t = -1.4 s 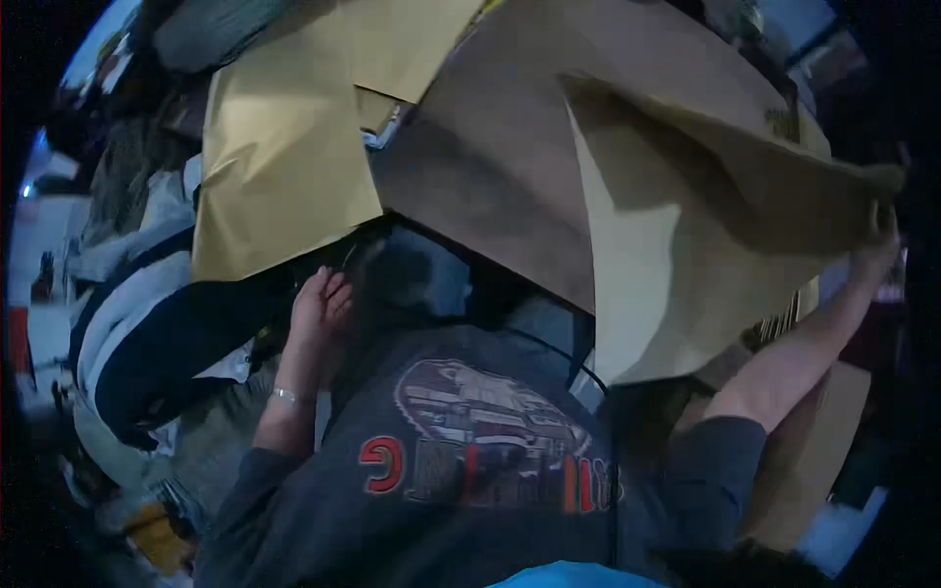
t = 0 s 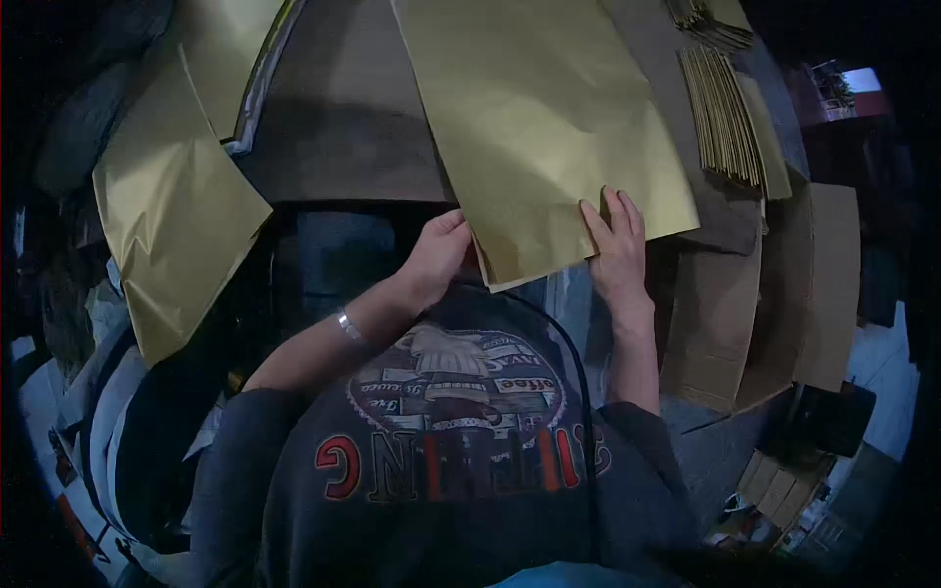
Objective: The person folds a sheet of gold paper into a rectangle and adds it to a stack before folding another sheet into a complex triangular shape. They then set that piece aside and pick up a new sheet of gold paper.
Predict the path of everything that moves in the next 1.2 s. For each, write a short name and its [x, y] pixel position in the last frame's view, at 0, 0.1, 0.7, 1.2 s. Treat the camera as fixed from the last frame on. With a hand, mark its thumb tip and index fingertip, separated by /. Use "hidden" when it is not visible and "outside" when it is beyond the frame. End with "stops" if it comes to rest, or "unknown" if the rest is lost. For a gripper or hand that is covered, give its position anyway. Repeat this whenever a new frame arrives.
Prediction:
large gold paper sheet: [541, 125] [538, 123] [543, 154] [544, 147]
left hand: [481, 210]/[501, 218] [464, 197]/[496, 209] [474, 210]/[495, 212] [503, 222]/[505, 217]
right hand: [604, 233]/[587, 203] [603, 230]/[590, 200] [567, 273]/[570, 212] [542, 249]/[522, 199]

